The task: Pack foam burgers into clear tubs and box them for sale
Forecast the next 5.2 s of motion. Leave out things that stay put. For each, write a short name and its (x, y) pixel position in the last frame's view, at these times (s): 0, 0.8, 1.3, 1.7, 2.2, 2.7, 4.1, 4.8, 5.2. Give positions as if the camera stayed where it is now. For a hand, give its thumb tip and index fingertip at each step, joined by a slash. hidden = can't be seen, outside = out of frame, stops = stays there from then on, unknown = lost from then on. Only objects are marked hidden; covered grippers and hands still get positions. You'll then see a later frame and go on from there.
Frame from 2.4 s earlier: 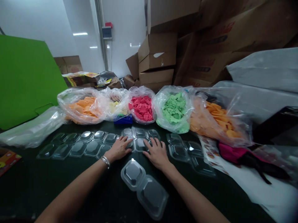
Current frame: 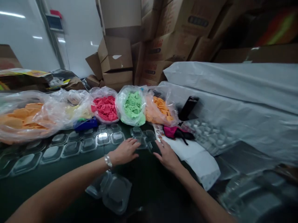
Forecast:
stack of clear clamshell tubs: (109, 189) (107, 185) (107, 166) (102, 169) (104, 158) (86, 176) (63, 196) (102, 164) (83, 191)
clear clamshell tub: hidden hidden hidden hidden hidden hidden hidden (35, 203) (14, 205)
right hand: (156, 150)/(155, 140) (114, 206)/(113, 171) (99, 179)/(110, 153) (93, 171)/(104, 154) (87, 165)/(96, 155) (71, 172)/(77, 169) (41, 193)/(55, 181) (94, 159)/(98, 153) (71, 184)/(80, 172)

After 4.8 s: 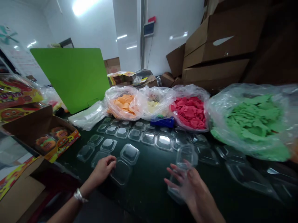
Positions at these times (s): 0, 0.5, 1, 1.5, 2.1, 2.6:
stack of clear clamshell tubs: (182, 173) (158, 185) (165, 182) (170, 189) (180, 183) (211, 203)
clear clamshell tub: (125, 163) (119, 156) stops
left hand: (117, 162)/(117, 162) (125, 172)/(129, 166) (168, 202)/(164, 208) (177, 204)/(169, 208) (186, 211)/(182, 213) (141, 176)/(138, 181)
right hand: (189, 167)/(183, 160) (165, 177)/(161, 166) (172, 188)/(168, 172) (194, 205)/(178, 186) (182, 201)/(173, 184) (219, 208)/(206, 199)

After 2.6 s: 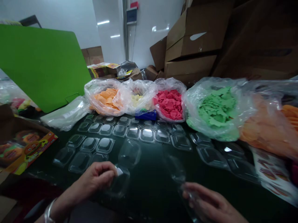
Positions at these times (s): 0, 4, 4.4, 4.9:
stack of clear clamshell tubs: (184, 185) outside (197, 179) (189, 187)
clear clamshell tub: (124, 168) hidden (116, 159) (116, 159)
left hand: (121, 173)/(119, 179) (264, 185)/(256, 185) (216, 204)/(211, 201) (193, 199)/(186, 203)
right hand: (189, 188)/(180, 181) outside (206, 202)/(206, 180) (201, 212)/(197, 188)

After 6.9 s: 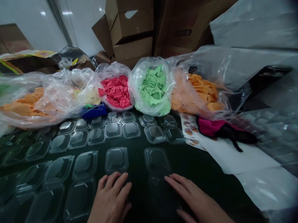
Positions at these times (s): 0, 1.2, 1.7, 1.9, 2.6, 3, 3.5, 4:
clear clamshell tub: (115, 173) (123, 175) stops
white burger sticker sheet: (247, 162) (247, 162) (256, 169) (250, 169) (238, 166) (243, 167) (249, 172) (232, 199)
pink and black cloth: (223, 130) (223, 130) (223, 130) (223, 130) (225, 123) (225, 123) (226, 125) (260, 132)
right hand: (183, 212)/(163, 180) outside/(182, 192) (285, 210)/(271, 194) (231, 157)/(229, 150) (213, 129)/(214, 124) (219, 129)/(217, 125) (225, 134)/(223, 127) (268, 166)/(262, 160)

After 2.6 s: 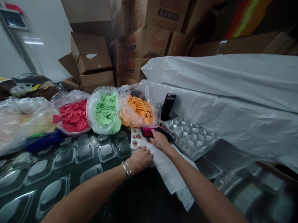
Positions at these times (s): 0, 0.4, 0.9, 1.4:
white burger sticker sheet: (165, 164) (166, 164) (168, 167) (155, 193)
left hand: (150, 160)/(150, 160) (151, 172)/(151, 172) (156, 180)/(156, 167) outside
right hand: (149, 139)/(150, 135) (152, 138)/(152, 135) (155, 141)/(155, 136) (162, 159)/(162, 155)

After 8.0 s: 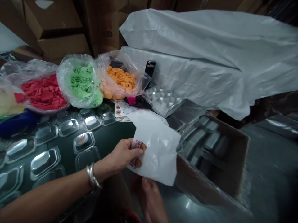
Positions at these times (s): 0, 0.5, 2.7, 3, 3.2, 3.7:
white burger sticker sheet: (155, 151) (138, 176) hidden hidden (115, 133) (115, 136)
left hand: (146, 157)/(143, 153) (134, 171)/(129, 167) (97, 113)/(99, 115) (103, 102)/(105, 102) (105, 104)/(106, 105) (99, 106)/(101, 108)
right hand: (143, 174)/(137, 158) (136, 173)/(137, 148) unknown

